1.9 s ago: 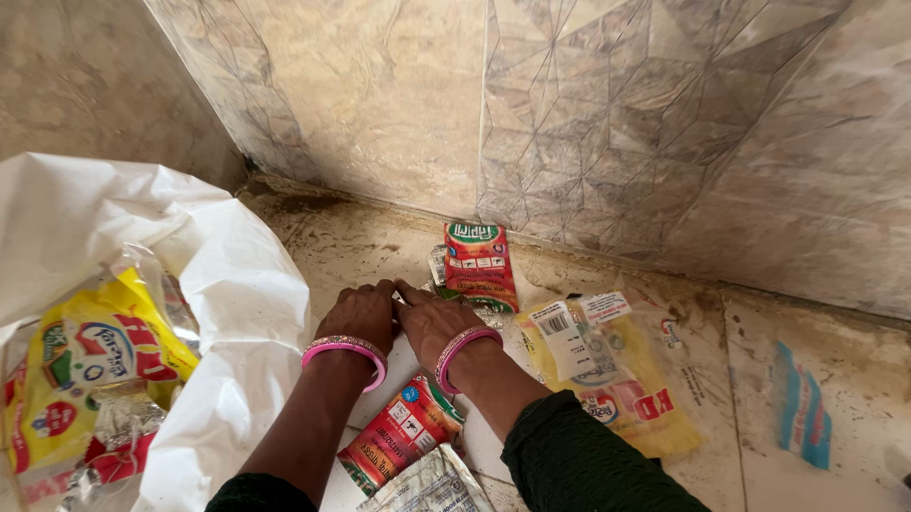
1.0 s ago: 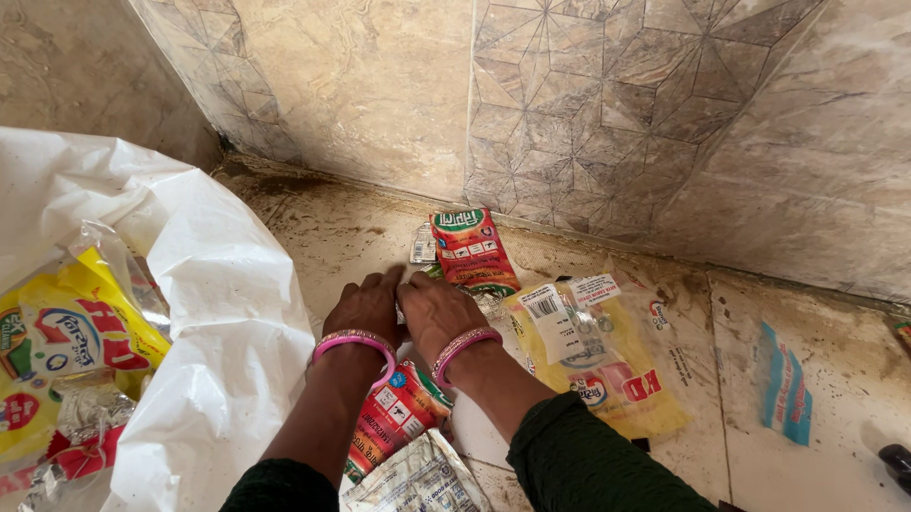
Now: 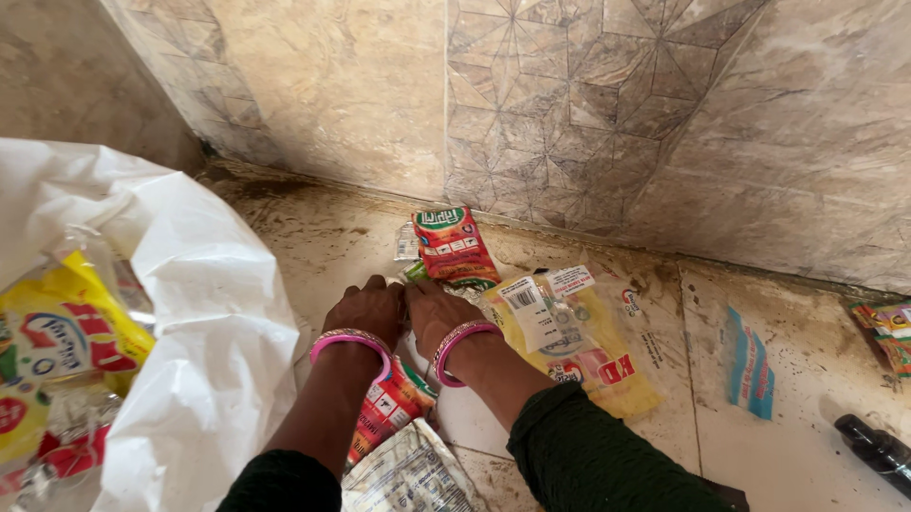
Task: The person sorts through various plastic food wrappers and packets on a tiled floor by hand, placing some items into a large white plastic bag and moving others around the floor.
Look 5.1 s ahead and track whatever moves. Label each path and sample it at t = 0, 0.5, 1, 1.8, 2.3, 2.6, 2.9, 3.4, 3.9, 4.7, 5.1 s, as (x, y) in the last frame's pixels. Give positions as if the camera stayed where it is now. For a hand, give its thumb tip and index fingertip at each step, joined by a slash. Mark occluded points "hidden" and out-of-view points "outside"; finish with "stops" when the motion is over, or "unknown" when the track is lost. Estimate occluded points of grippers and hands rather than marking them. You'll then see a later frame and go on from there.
large white plastic bag: (142, 320) (142, 320) (142, 320) (142, 320) (142, 320) (142, 320) (142, 320) (144, 359) (122, 351) stops
small green and white sachet: hidden hidden (358, 289) (228, 259) (173, 284) (129, 285) hidden hidden hidden (92, 420) (92, 420)
left hand: (396, 315)/(394, 299) (379, 318)/(375, 306) (345, 278)/(347, 256) (161, 273)/(183, 227) (133, 300)/(142, 268) (83, 302)/(103, 277) (39, 345)/(76, 320) (58, 337)/(100, 303) (155, 309)/(170, 273) (375, 305)/(371, 275) (388, 295)/(387, 281)
right hand: (426, 320)/(415, 299) (422, 321)/(403, 297) (378, 290)/(370, 260) (238, 214)/(261, 203) (187, 247)/(168, 261) (174, 305)/(155, 282) (154, 382)/(225, 242) (156, 394)/(162, 289) (204, 352)/(205, 280) (399, 324)/(403, 291) (430, 300)/(431, 294)

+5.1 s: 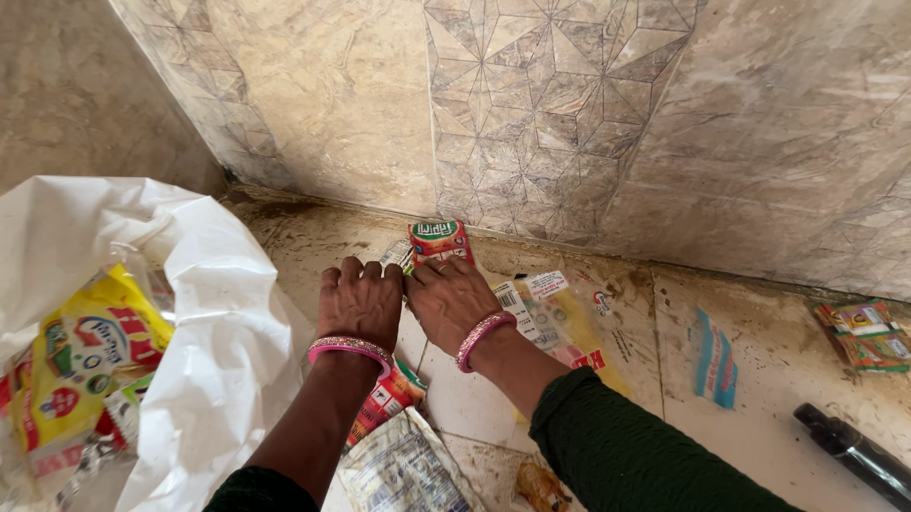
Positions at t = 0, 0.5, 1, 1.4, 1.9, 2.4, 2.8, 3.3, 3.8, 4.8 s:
large white plastic bag: (142, 348) (142, 348) (142, 348) (142, 348) (142, 348) (142, 348) (142, 348) (142, 348) (184, 367) (163, 379)
red packet with green logo: (441, 247) (449, 247) (423, 267) (412, 304) (378, 276) (326, 263) (271, 248) (158, 296) (127, 314) (112, 339)
yellow and clear barcode pouch: (562, 330) (562, 330) (562, 330) (582, 334) (558, 331) stops
left hand: (386, 296)/(385, 284) (408, 285)/(421, 260) (433, 312)/(410, 293) (399, 345)/(392, 334) (391, 312)/(377, 255) (346, 285)/(337, 241) (307, 257)/(293, 236) (182, 303)/(197, 285) (201, 355)/(196, 296) (173, 337)/(188, 309)
right hand: (424, 300)/(425, 295) (443, 307)/(427, 285) (444, 319)/(436, 306) (457, 350)/(430, 324) (412, 299)/(387, 292) (340, 273)/(315, 266) (294, 257)/(298, 188) (235, 333)/(246, 249) (242, 348)/(211, 290) (221, 379)/(195, 289)

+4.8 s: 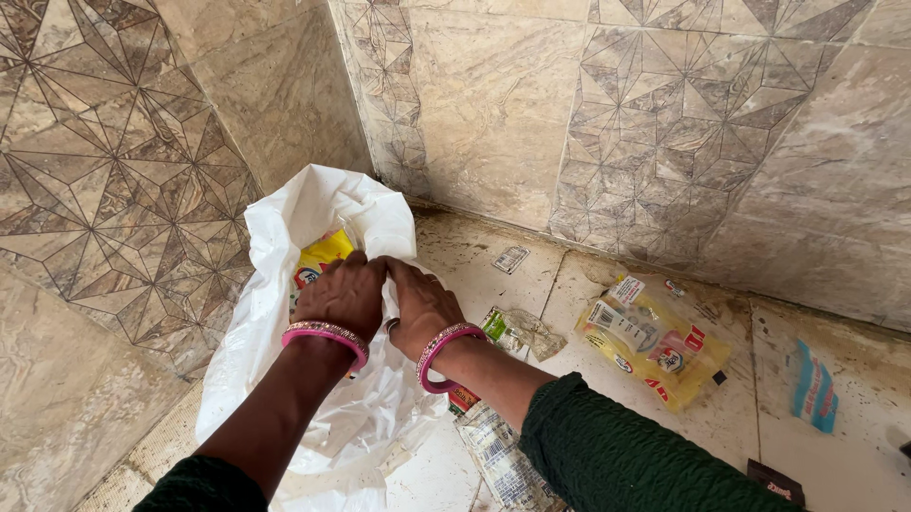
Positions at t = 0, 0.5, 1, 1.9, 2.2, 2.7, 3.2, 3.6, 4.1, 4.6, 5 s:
large white plastic bag: (322, 334) (324, 330) (339, 336) (365, 300) (363, 303) (357, 294) stops
small green and white sachet: (500, 329) (500, 329) (500, 329) (500, 329) (500, 329) (500, 329) (500, 329) (500, 329) (498, 317) (497, 306) (495, 298)
left hand: (370, 289)/(378, 273) (346, 277)/(353, 234) (297, 295)/(258, 226) (317, 234)/(323, 190) (365, 236)/(371, 146) (439, 296)/(463, 267) (469, 332)/(466, 312) (476, 333)/(476, 321) (486, 332)/(480, 313) (499, 336)/(484, 329) (490, 321)/(485, 294)
right hand: (392, 327)/(386, 259) (399, 339)/(430, 286) (393, 331)/(406, 282) (393, 279)/(390, 216) (401, 267)/(405, 223) (474, 302)/(470, 290) (529, 316)/(504, 300) (502, 332)/(483, 308) (504, 342)/(497, 326) (518, 344)/(503, 319) (521, 335)/(511, 296)

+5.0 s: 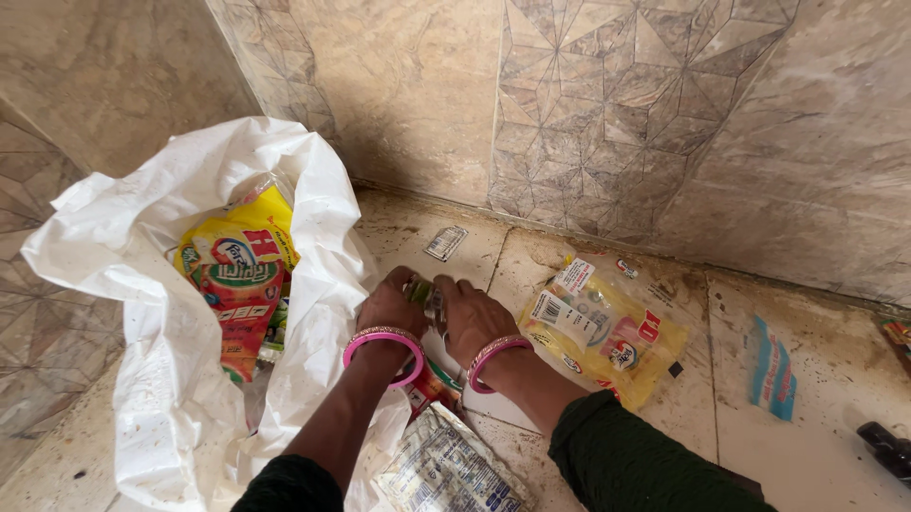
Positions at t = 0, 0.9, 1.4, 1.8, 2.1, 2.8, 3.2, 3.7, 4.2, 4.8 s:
large white plastic bag: (228, 306) (228, 306) (243, 308) (247, 309) (256, 309) (239, 289) (192, 313) (192, 300) stops
small green and white sachet: (421, 294) (291, 229) (230, 305) (192, 353) stops
left hand: (421, 317)/(415, 285) (300, 213)/(305, 208) (293, 319)/(276, 257) (234, 270)/(238, 222) (208, 295)/(205, 201) (110, 243)/(90, 187) (59, 305)/(57, 232) (232, 281)/(218, 256) (373, 267)/(384, 251) (405, 281)/(395, 260)
right hand: (458, 331)/(445, 286) (344, 275)/(373, 228) (333, 321)/(337, 263) (324, 341)/(396, 224) (298, 368)/(376, 253) (225, 343)/(239, 231) (237, 350)/(250, 237) (276, 316)/(311, 237) (390, 301)/(386, 268) (421, 280)/(412, 243)

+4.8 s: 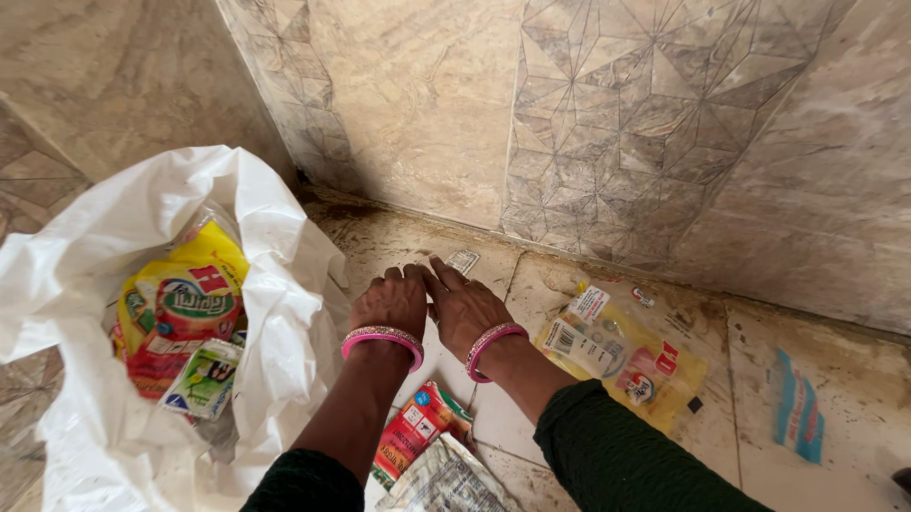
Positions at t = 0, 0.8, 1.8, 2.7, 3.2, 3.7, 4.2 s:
large white plastic bag: (178, 327) (178, 327) (178, 327) (178, 327) (178, 327) (178, 327) (213, 334)
tiny white printed sachet: (461, 262) (469, 270) hidden (430, 285) (372, 270) (279, 266) hidden
left hand: (416, 305)/(407, 284) (451, 305)/(461, 265) (446, 321)/(442, 311) (413, 292)/(429, 264) (348, 260)/(358, 242) (247, 268)/(249, 256) (212, 326)/(205, 285)
right hand: (432, 304)/(424, 267) (466, 309)/(461, 297) (466, 326)/(462, 308) (436, 288)/(429, 273) (384, 274)/(376, 247) (316, 302)/(293, 236) (300, 359)/(274, 311)

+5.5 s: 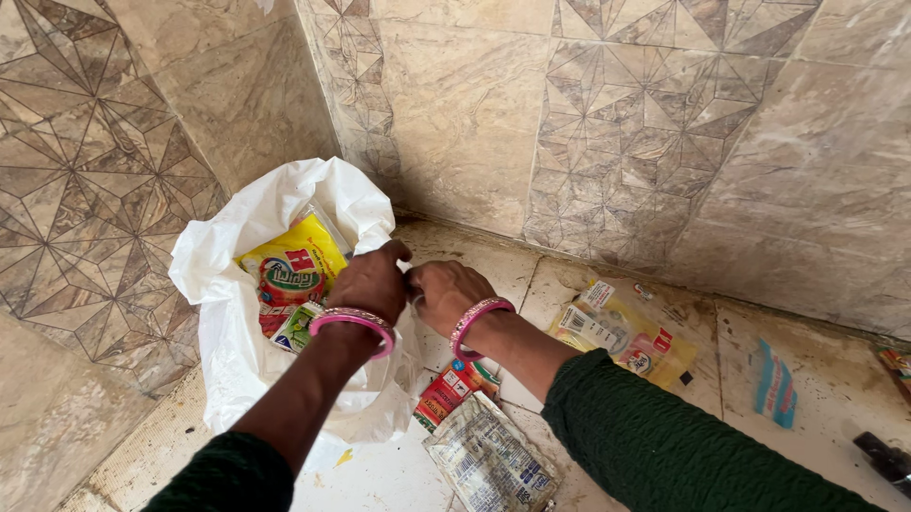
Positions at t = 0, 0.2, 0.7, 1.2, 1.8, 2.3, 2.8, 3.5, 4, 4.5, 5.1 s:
red packet with green logo: (453, 391) (453, 391) (453, 391) (453, 391) (473, 388) (468, 380) (448, 311) (412, 298) (407, 288) (389, 285) (388, 285)
left hand: (406, 281)/(402, 256) (436, 300)/(423, 258) (437, 322)/(438, 308) (462, 369)/(454, 315) (473, 371)/(458, 319) (456, 340)/(451, 324) (431, 295)/(437, 278) (379, 286)/(405, 280) (387, 249)/(384, 261) (382, 274)/(380, 254) (390, 308)/(395, 266)
right hand: (420, 299)/(414, 290) (446, 308)/(427, 283) (469, 339)/(454, 326) (480, 363)/(465, 345) (489, 363)/(472, 348) (482, 351)/(465, 330) (462, 335)/(471, 261) (444, 275)/(422, 261) (424, 283)/(413, 250) (395, 265)/(399, 250) (415, 286)/(407, 260)

